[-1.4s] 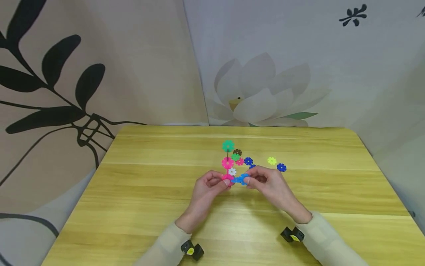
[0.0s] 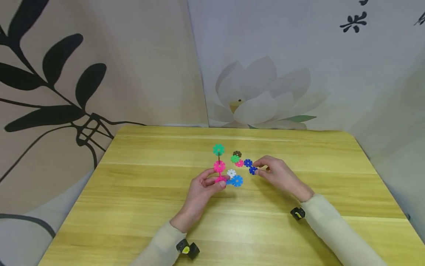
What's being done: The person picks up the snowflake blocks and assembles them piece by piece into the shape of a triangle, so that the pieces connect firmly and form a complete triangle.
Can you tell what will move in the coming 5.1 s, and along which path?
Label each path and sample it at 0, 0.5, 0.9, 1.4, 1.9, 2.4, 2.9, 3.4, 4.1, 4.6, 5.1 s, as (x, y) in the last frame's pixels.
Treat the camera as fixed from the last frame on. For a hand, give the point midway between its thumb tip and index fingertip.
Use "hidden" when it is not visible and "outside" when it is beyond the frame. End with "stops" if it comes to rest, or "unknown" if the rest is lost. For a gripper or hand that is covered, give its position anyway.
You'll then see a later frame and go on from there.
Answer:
dark blue snowflake block: (253, 170) (253, 170) (253, 170) (256, 172) (256, 174) (257, 178) (256, 179) (255, 182) (251, 185) (249, 182) (247, 181)
right hand: (250, 169) (247, 170) (246, 170) (248, 173) (249, 175) (249, 182) (249, 183) (248, 184) (245, 188) (249, 180) (251, 166)

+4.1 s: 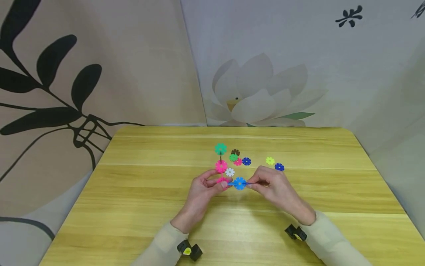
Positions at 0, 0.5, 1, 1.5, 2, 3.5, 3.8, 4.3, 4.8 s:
dark blue snowflake block: (246, 161) (246, 161) (246, 161) (246, 161) (246, 161) (255, 170) (256, 172) (257, 174) (257, 178)
right hand: (242, 187) (246, 179) (249, 164) (242, 162) (240, 160) (249, 170) (251, 172) (251, 175) (251, 178)

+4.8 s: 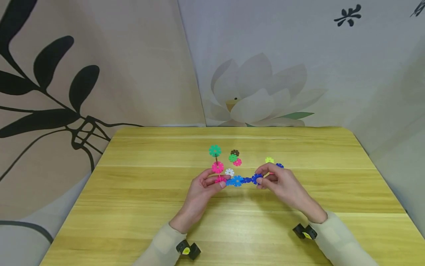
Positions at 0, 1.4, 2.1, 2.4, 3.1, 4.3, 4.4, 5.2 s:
dark blue snowflake block: (247, 180) (240, 186) (239, 185) (238, 185) stops
dark blue snowflake block: (257, 179) (248, 186) (247, 185) (245, 185) (245, 184) stops
right hand: (250, 179) (241, 187) (240, 184) (243, 183) (267, 164) (263, 161) (265, 161) (266, 164)

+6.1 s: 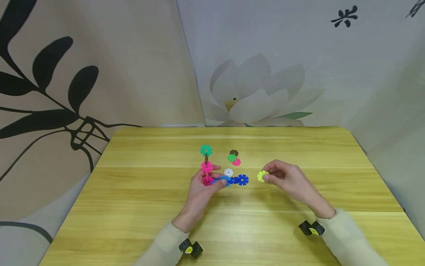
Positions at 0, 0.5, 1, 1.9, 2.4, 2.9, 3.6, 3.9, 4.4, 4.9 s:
multicolored snowflake block assembly: (215, 173) (215, 174) (217, 176) (220, 177) (219, 176) (219, 176) (223, 178) (224, 181) (222, 185) (222, 189)
dark blue snowflake block: (235, 180) (235, 179) (234, 181) (234, 182) (233, 182) (235, 181) (240, 183) (240, 186) (239, 189) (237, 195)
dark blue snowflake block: (243, 180) (243, 178) (243, 180) (243, 181) (243, 181) (243, 180) (248, 182) (248, 185) (248, 188) (245, 194)
yellow snowflake block: (262, 176) (257, 179) (254, 180) (251, 181) (251, 181) (252, 180) hidden hidden hidden (253, 194)
left hand: (217, 175) (217, 174) (218, 176) (220, 180) (219, 178) (211, 170) (208, 168) stops
right hand: (257, 176) (252, 178) (248, 178) (245, 179) (244, 178) (250, 173) (243, 179) (244, 183) (243, 186) (241, 183)

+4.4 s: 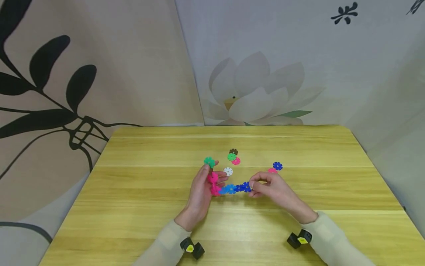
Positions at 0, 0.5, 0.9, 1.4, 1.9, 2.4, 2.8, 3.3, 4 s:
multicolored snowflake block assembly: (222, 184) (221, 188) (218, 188) (215, 190) (216, 189) (220, 189) (223, 190) (229, 192) (233, 193)
dark blue snowflake block: (238, 188) (237, 194) (233, 194) (230, 195) (231, 195) (235, 195) (238, 195) (244, 198) (247, 199)
dark blue snowflake block: (247, 187) (244, 193) (241, 194) (238, 195) (239, 195) (243, 194) (246, 195) (252, 198) (255, 199)
yellow snowflake block: hidden (253, 193) (249, 194) (246, 194) (248, 195) (251, 194) (254, 195) (260, 199) (264, 200)
white snowflake block: (228, 171) (228, 171) (228, 171) (228, 171) (228, 172) (234, 173) (240, 172) (241, 172) (237, 170)
left hand: (207, 164) (206, 167) (203, 168) (200, 169) (202, 169) (205, 169) (208, 168) (216, 171) (222, 174)
right hand: (243, 185) (241, 182) (233, 172) (221, 171) (222, 172) (228, 172) (234, 171) stops

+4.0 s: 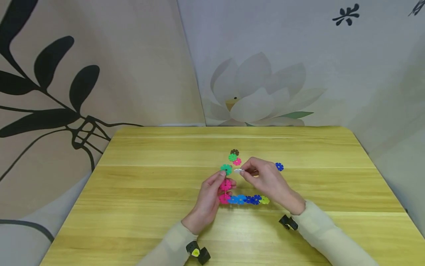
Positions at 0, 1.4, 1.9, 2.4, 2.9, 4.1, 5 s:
multicolored snowflake block assembly: (234, 193) (231, 196) (228, 195) (226, 196) (224, 197) (226, 194) (228, 194)
dark blue snowflake block: (248, 199) (244, 205) (241, 203) (239, 206) (238, 206) (239, 203) (242, 203)
dark blue snowflake block: (256, 199) (251, 206) (247, 203) (246, 206) (245, 206) (247, 203) (249, 203)
yellow snowflake block: (265, 200) (259, 207) (255, 202) (254, 206) (253, 206) (254, 205) (257, 204)
white snowflake block: (238, 171) (232, 174) stops
light green snowflake block: (232, 157) (232, 157) (232, 157) (232, 157) (232, 157) (242, 166) (239, 174)
right hand: (235, 174) (230, 177) (237, 167) (228, 156) (225, 157) (239, 165) (235, 173)

